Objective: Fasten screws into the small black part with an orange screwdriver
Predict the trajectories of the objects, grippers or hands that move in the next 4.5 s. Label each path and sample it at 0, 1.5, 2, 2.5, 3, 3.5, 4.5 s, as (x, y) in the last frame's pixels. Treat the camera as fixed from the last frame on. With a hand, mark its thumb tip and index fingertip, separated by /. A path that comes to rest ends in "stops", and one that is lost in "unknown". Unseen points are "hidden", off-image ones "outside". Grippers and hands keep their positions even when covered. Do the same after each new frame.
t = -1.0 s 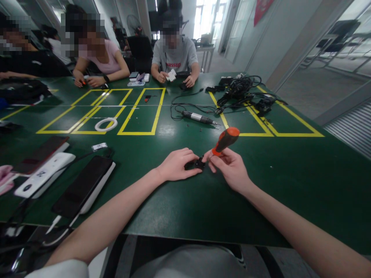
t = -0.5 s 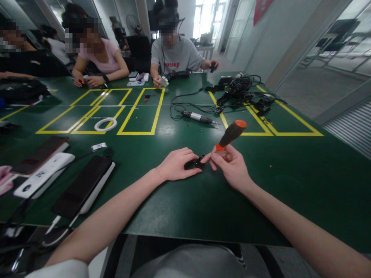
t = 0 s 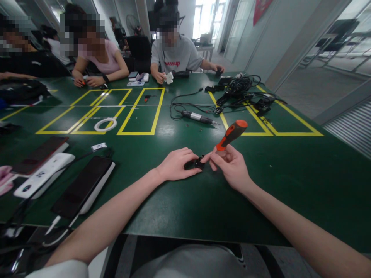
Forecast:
orange and black screwdriver: (228, 138) (234, 141) (233, 139) (226, 139) (229, 139) (221, 148) (228, 142)

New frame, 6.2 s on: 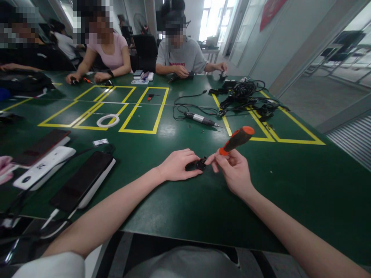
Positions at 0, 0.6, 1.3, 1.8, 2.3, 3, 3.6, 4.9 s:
orange and black screwdriver: (233, 142) (231, 141) (232, 140) (230, 139) (228, 146) (227, 159) (219, 167) (220, 150)
right hand: (215, 154)/(216, 158) (215, 152)/(214, 157) (214, 156)/(210, 154) (216, 154)/(210, 153) (215, 157)/(209, 159) (213, 164)/(210, 167) (208, 166)/(207, 170) (205, 160)/(206, 167)

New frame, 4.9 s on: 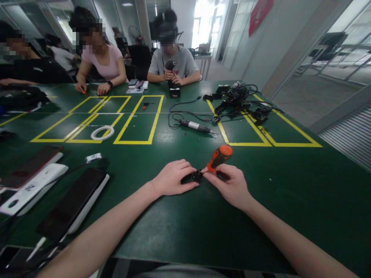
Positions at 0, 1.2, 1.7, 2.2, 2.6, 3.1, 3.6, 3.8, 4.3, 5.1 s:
orange and black screwdriver: (217, 160) (214, 153) (221, 156) (206, 155) (206, 154) (203, 153) (199, 153) (197, 154) (192, 150) (194, 154)
small black part: (193, 177) (196, 178) (195, 178) (196, 179) (203, 179) (206, 177) (201, 180) stops
left hand: (199, 185)/(196, 176) (201, 185)/(201, 177) (201, 185)/(204, 179) (204, 188)/(203, 179) (198, 174)/(204, 150) (210, 168)/(213, 124) (207, 161)/(221, 132) (204, 159)/(220, 137) (202, 152)/(216, 138) (204, 138)/(207, 145)
right hand: (202, 172)/(203, 178) (203, 171)/(201, 172) (199, 174)/(201, 166) (200, 174)/(197, 176) (200, 170)/(196, 175) (196, 185)/(194, 175) (190, 191)/(187, 176) (194, 188)/(190, 177) stops

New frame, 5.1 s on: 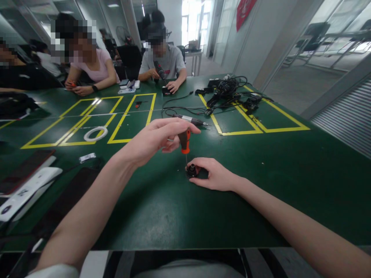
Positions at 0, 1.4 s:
left hand: (192, 125)/(197, 133) (187, 121)/(190, 130)

